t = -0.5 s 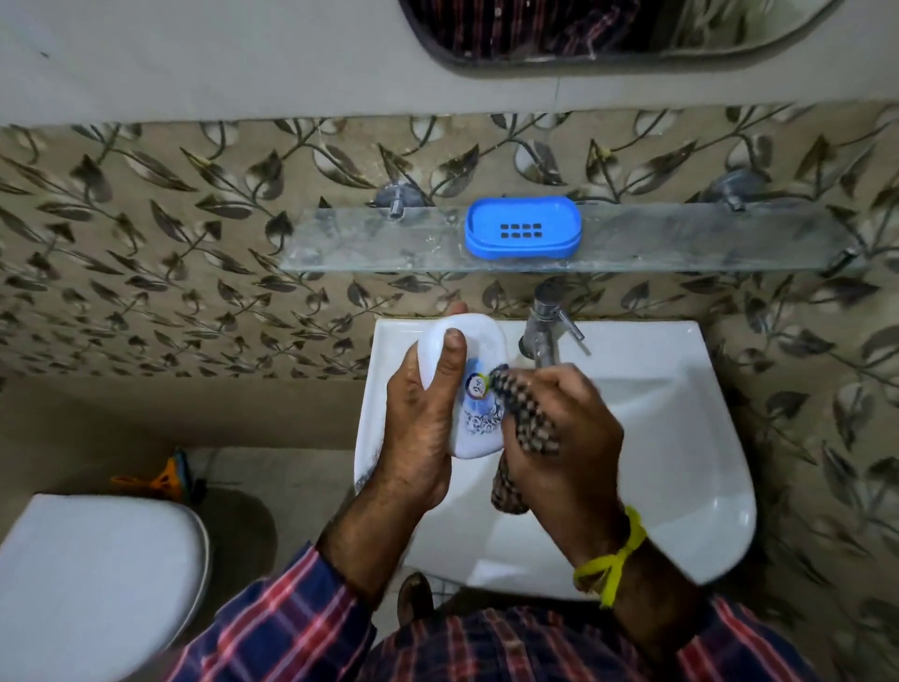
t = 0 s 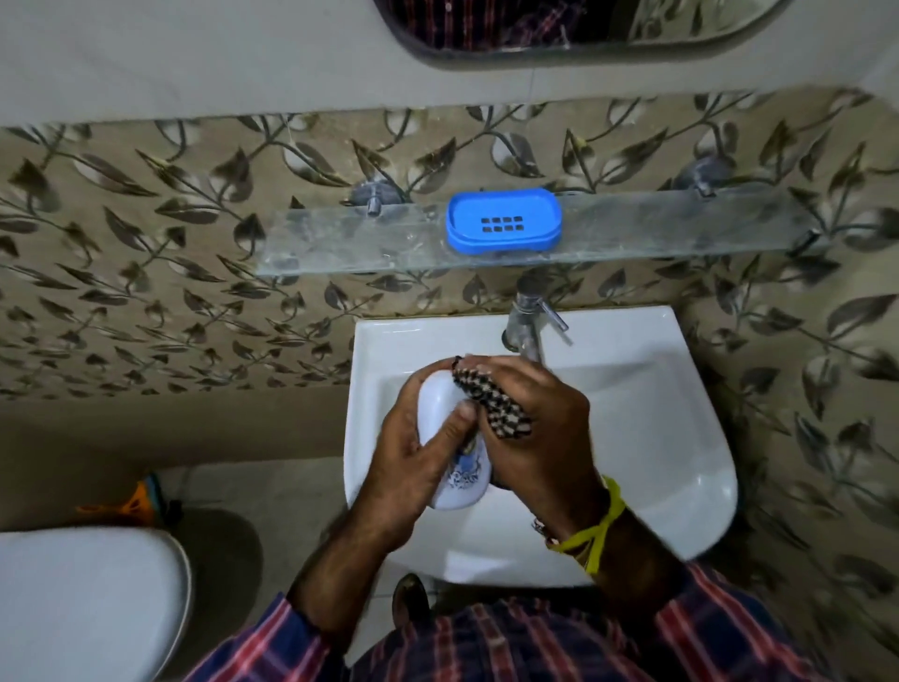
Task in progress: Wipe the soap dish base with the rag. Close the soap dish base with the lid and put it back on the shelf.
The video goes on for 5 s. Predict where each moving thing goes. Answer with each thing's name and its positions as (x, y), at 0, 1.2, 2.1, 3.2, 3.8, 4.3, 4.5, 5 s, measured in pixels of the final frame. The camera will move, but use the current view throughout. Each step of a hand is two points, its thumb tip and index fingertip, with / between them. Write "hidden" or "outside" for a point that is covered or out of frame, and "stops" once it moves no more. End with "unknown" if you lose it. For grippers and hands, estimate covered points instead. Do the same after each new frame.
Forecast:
white soap dish lid: (452, 439) (330, 425) (438, 295) (517, 319) (496, 340) (492, 307) (517, 245) (544, 198)
blue soap dish base: (503, 222) (503, 222) (506, 221) (539, 334) (523, 350) (508, 326) (530, 288) (538, 241)
black checkered rag: (493, 402) (371, 333) (470, 322) stops
left hand: (464, 400)/(456, 366) (290, 406)/(334, 392) (454, 303)/(409, 251) (529, 317)/(504, 243) (506, 332)/(479, 268) (528, 348)/(501, 217) (520, 321)/(480, 178) (535, 255)/(497, 183)
right hand: (475, 400)/(464, 364) (429, 313)/(432, 314) (506, 244)/(536, 191) (545, 289)/(537, 257) (523, 304)/(512, 292) (511, 284)/(519, 267) (545, 272)/(574, 227) (561, 237)/(595, 193)

